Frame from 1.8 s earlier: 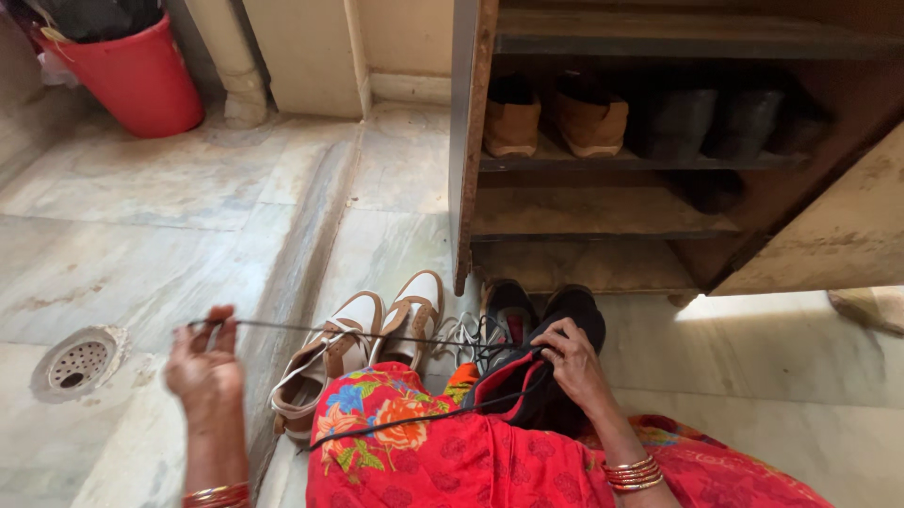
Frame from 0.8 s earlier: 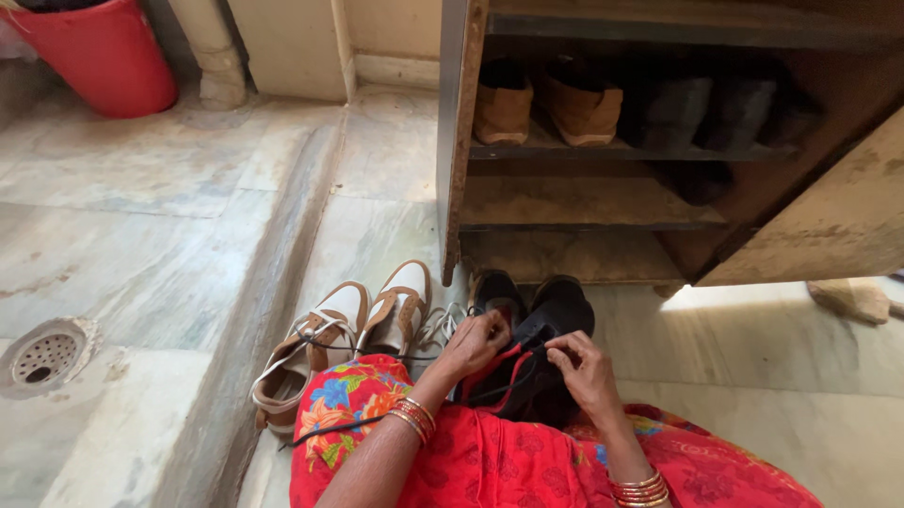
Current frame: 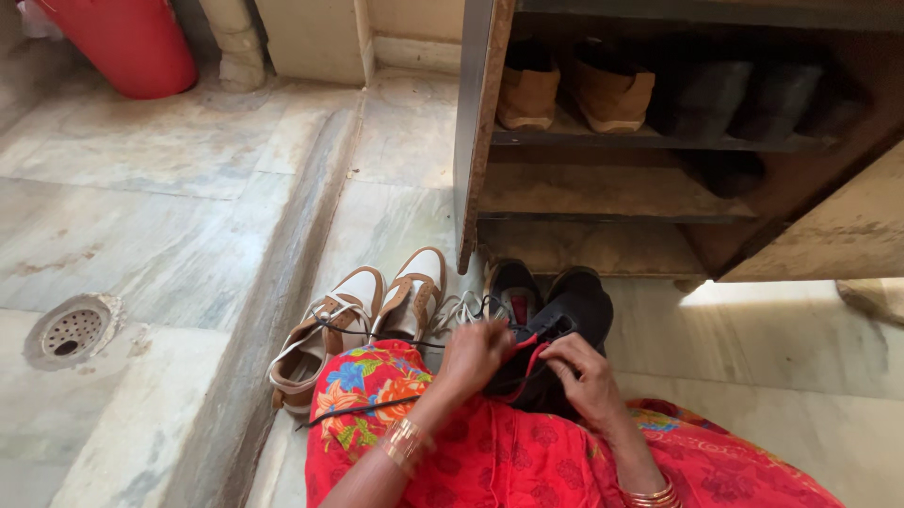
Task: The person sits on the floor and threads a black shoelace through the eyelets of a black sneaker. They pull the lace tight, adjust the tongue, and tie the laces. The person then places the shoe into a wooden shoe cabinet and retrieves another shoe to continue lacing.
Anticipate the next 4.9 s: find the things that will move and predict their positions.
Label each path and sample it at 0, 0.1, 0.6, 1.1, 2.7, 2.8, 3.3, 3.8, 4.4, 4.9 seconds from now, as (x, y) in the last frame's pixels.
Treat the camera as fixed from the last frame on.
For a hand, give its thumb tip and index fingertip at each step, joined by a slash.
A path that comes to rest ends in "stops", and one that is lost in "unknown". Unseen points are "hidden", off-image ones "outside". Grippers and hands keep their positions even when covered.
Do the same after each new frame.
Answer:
black shoelace: (520, 370) (516, 375) (508, 402) (542, 378) (597, 378) (597, 380) (562, 343) (528, 326) stops
left hand: (506, 339)/(504, 329) (510, 380)/(510, 375) (470, 405)/(467, 404) (286, 401)/(284, 395) (517, 326)/(520, 315) (522, 327)/(523, 316) (510, 321)/(507, 314) stops
right hand: (548, 362)/(547, 355) (556, 351)/(551, 345) (553, 404)/(553, 399) (610, 383)/(606, 383) (883, 425)/(870, 419) (869, 421)/(859, 415) (632, 351)/(628, 347) (531, 331)/(531, 326) (519, 330)/(525, 330) (521, 330)/(530, 333)

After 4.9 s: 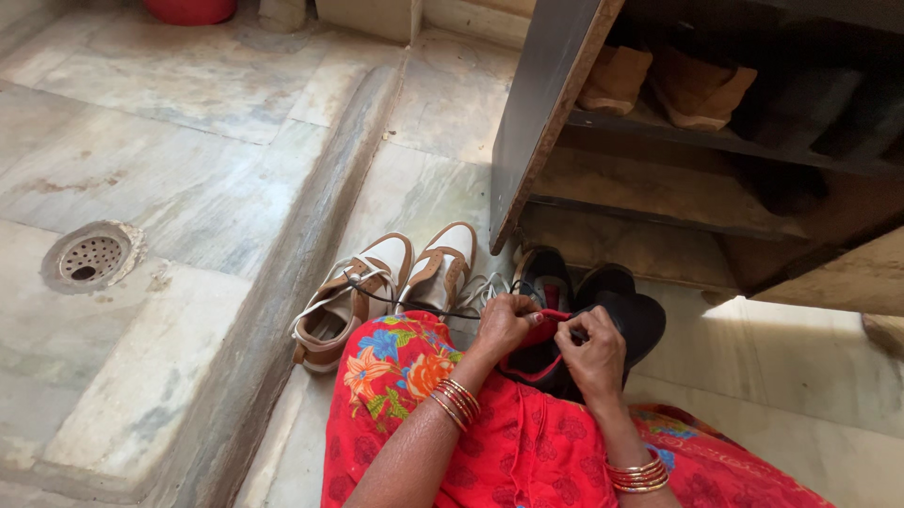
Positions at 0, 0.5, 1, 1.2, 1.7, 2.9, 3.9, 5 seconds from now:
black sneaker with red lining: (571, 344) (574, 344) (575, 345) (575, 345) (573, 348) (569, 355) (571, 356) (581, 363)
black shoelace: (568, 329) (565, 342) (565, 341) (566, 340) (558, 327) (501, 293) (528, 323) (633, 329)
left hand: (540, 316)/(537, 308) (541, 316)/(538, 308) (545, 321)/(545, 313) (543, 312)/(542, 308) (552, 317)/(552, 317) (359, 210)/(371, 213) (521, 354)/(508, 354) (550, 370)/(557, 360)
right hand: (561, 324)/(570, 329) (556, 330)/(564, 337) (556, 333)/(567, 339) (557, 332)/(566, 339) (559, 329)/(568, 332) (610, 330)/(599, 315) (581, 329)/(580, 327) (756, 284)/(746, 270)

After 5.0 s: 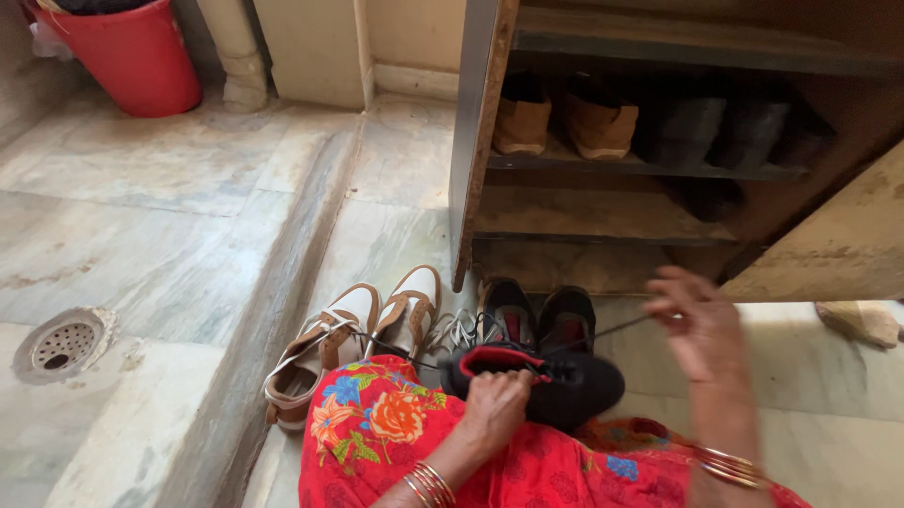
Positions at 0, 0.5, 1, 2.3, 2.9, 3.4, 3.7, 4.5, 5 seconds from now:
black sneaker with red lining: (545, 384) (525, 385) (523, 386) (516, 381) (522, 383) (527, 382) (523, 383) stops
black shoelace: (582, 343) (590, 369) (596, 388) (530, 379) (533, 379) (538, 381) (533, 382) (518, 375) (522, 379)
left hand: (515, 395)/(521, 383) (487, 382)/(504, 368) (489, 376)/(500, 361) (486, 377)/(500, 367) (485, 375)/(497, 364) (491, 376)/(497, 365) (490, 373)/(496, 363) (504, 363)/(500, 365) (501, 364)/(499, 366)

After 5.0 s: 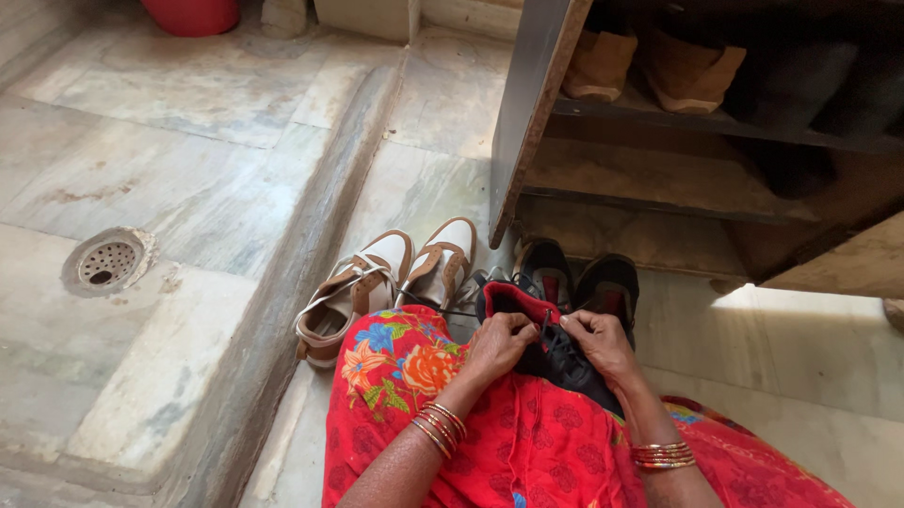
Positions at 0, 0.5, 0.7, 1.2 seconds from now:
black shoelace: (555, 344) (556, 348) (539, 343) (539, 353)
right hand: (564, 320)/(557, 330) (559, 321)/(556, 327) (543, 346)/(546, 334) (552, 351)/(549, 334)

